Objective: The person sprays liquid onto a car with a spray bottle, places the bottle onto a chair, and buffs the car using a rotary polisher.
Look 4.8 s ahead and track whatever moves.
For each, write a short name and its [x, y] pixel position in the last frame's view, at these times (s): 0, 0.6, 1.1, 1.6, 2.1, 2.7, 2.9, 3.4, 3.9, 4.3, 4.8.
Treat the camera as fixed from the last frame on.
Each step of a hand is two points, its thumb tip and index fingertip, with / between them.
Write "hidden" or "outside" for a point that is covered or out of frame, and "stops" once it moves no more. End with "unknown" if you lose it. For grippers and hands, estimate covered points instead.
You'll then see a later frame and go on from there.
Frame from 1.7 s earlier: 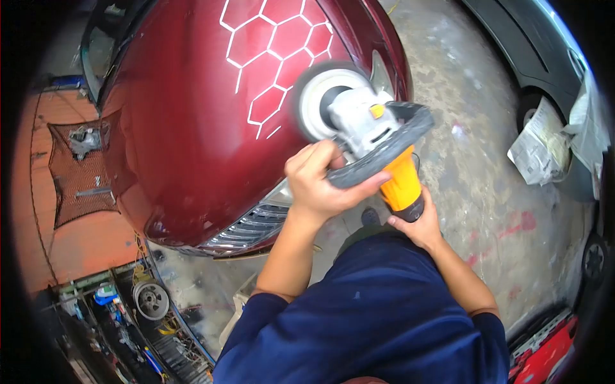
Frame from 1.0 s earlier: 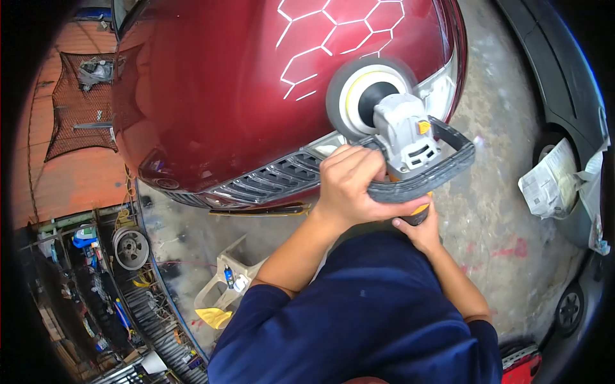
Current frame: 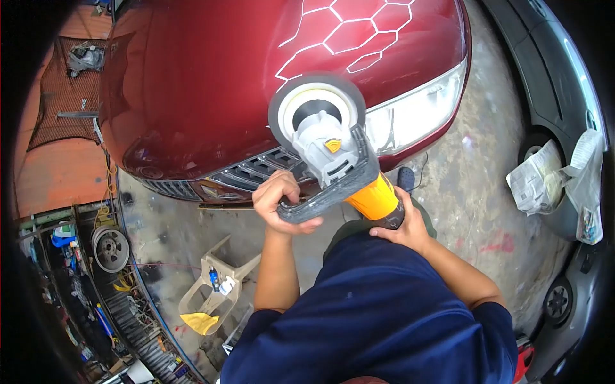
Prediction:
yellow and grey rotary polisher: [342, 165] [348, 158] [380, 145] [409, 136] [433, 127] [467, 113] [484, 104] [434, 141] [331, 177] [459, 127] [449, 134]
left hand: [324, 217]/[291, 201] [331, 215]/[300, 194] [375, 199]/[335, 181] [414, 182]/[372, 168] [449, 168]/[410, 151] [493, 144]/[464, 126] [519, 129]/[497, 108] [460, 181]/[433, 168] [297, 238]/[275, 214] [478, 139]/[447, 127] [472, 154]/[426, 140]
right hand: [372, 234]/[391, 186] [382, 229]/[402, 182] [403, 218]/[424, 174] [421, 211]/[439, 169] [440, 201]/[456, 161] [463, 184]/[474, 152] [471, 178]/[478, 153] [423, 212]/[435, 178] [384, 230]/[386, 185] [457, 202]/[452, 175] [454, 208]/[448, 176]

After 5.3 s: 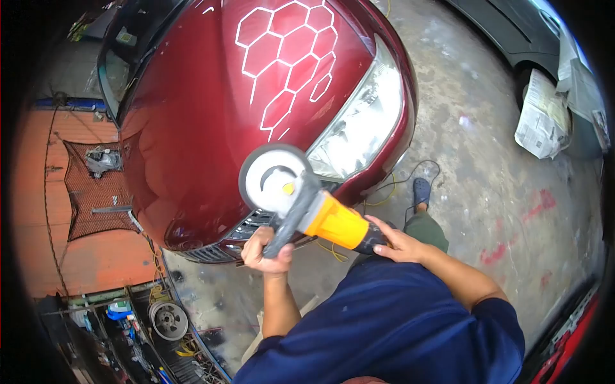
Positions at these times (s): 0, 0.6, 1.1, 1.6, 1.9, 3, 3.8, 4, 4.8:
yellow and grey rotary polisher: [309, 206] [509, 197] [530, 218] [516, 139] [442, 108] [311, 159] [335, 120] [304, 166] [347, 99]
left hand: [291, 247]/[272, 245] [519, 179]/[503, 168] [545, 206]/[535, 192] [528, 148]/[507, 127] [460, 137]/[417, 128] [285, 196]/[273, 201] [320, 145]/[290, 159] [277, 207]/[264, 209] [323, 107]/[292, 129]
right hand: [375, 247]/[369, 213] [489, 246]/[490, 235] [501, 254]/[498, 250] [501, 209]/[502, 192] [468, 187]/[465, 162] [394, 201]/[382, 164] [405, 178]/[402, 145] [381, 207]/[375, 172] [408, 166]/[409, 130]

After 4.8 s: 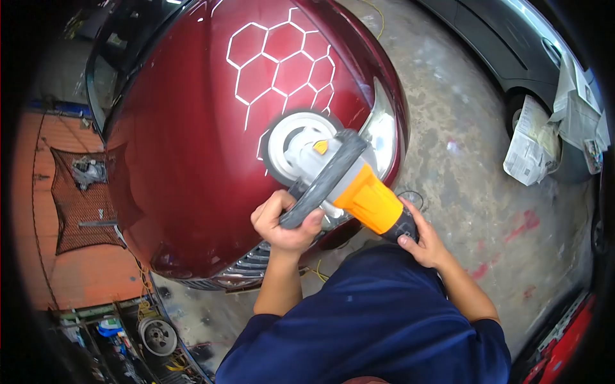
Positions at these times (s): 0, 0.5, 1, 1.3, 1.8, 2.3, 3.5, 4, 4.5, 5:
yellow and grey rotary polisher: [344, 178] [388, 38] [397, 65] [405, 124] [360, 211] [296, 261] [339, 256] [408, 191] [382, 221] [347, 226]
left hand: [323, 210]/[289, 217] outside/[345, 17] [395, 33]/[375, 51] [420, 127]/[389, 134] [360, 239]/[331, 245] [269, 311]/[263, 293] [339, 299]/[318, 289] [419, 219]/[395, 219] [394, 253]/[370, 252] [355, 270]/[326, 270]
right hand: [397, 240]/[402, 198] [435, 95]/[430, 87] [440, 136]/[440, 115] [434, 193]/[437, 165] [391, 257]/[399, 223] [355, 287]/[351, 245] [374, 291]/[379, 255] [417, 250]/[428, 221] [396, 268]/[405, 236] [377, 272]/[388, 235]

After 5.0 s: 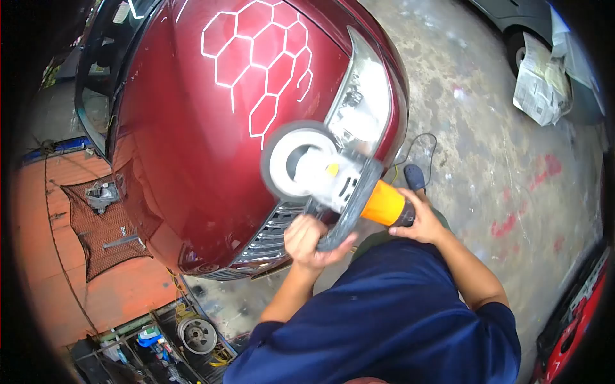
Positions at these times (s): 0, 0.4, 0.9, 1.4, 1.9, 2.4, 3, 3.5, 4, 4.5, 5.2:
yellow and grey rotary polisher: [346, 184] [361, 70] [299, 211] [260, 225] [292, 54] [327, 39] [292, 124] [301, 141] [300, 164] [307, 165] [284, 165]
left hand: [357, 231]/[324, 236] [351, 61]/[307, 87] [287, 262]/[264, 255] [229, 275]/[235, 262] [230, 31]/[234, 49] [278, 5]/[270, 12] [226, 148]/[228, 167] outside/[123, 313] [130, 339]/[145, 323] [207, 229]/[204, 209] [221, 215]/[237, 212]
right hand: [391, 232]/[397, 189] [410, 152]/[419, 117] [354, 254]/[364, 208] [339, 263]/[330, 210] [375, 138]/[385, 74] [409, 136]/[406, 91] [381, 207]/[378, 141] [369, 224]/[375, 159] [368, 233]/[370, 169] [371, 232]/[373, 171] [381, 221]/[379, 159]

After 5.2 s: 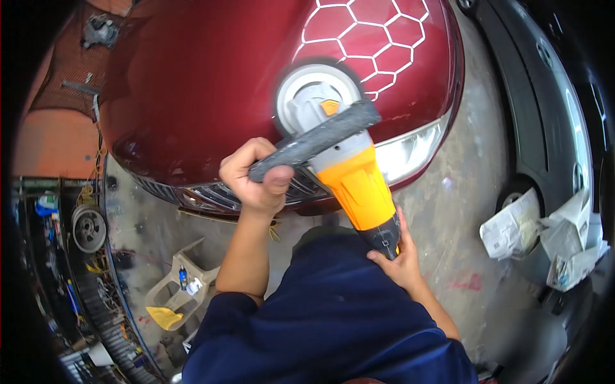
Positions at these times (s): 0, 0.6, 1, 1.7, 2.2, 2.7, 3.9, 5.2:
yellow and grey rotary polisher: [342, 158] [382, 134] [406, 126] [427, 148] [305, 188] [261, 200] [364, 182] [253, 179]
left hand: [288, 176]/[270, 168] [373, 187]/[320, 157] [436, 154]/[428, 132] [448, 173]/[428, 139] [314, 215]/[314, 192] [271, 218]/[274, 198] [388, 216]/[384, 196] [245, 191]/[273, 161]
right hand: [367, 254]/[397, 206] [387, 241]/[416, 197] [405, 235]/[431, 196] [433, 193]/[431, 160] [306, 235]/[328, 193] [270, 242]/[294, 193] [373, 232]/[387, 193] [278, 222]/[290, 159]

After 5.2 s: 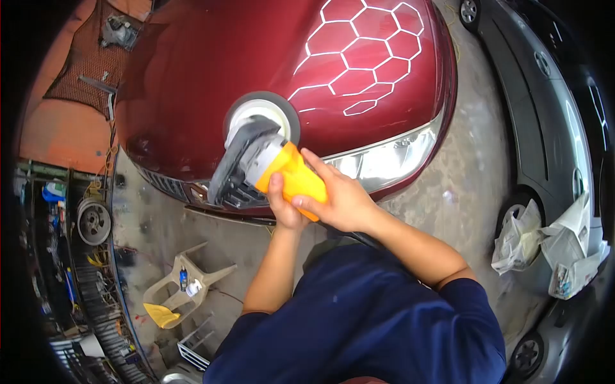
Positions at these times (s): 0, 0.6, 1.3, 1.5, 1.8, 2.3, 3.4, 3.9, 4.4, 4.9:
yellow and grey rotary polisher: [277, 165] [435, 124] [356, 104] [296, 100] [316, 75] [441, 65] [367, 48] [350, 60] [342, 74] [326, 119]
left hand: [269, 174]/[294, 152] [455, 133]/[426, 109] [357, 93]/[358, 87] [274, 81]/[306, 75] [296, 56]/[328, 58] [450, 47]/[444, 48] [355, 31]/[384, 38] [336, 41]/[366, 44] [324, 62]/[360, 59] [311, 111]/[341, 93]
right hand: [297, 201]/[310, 150] [444, 156]/[443, 135] [369, 132]/[380, 101] [319, 163]/[325, 92] [325, 133]/[344, 77] [468, 98]/[456, 81] [407, 137]/[393, 107] [392, 179]/[381, 147] [397, 191]/[381, 143] [393, 220]/[374, 169]

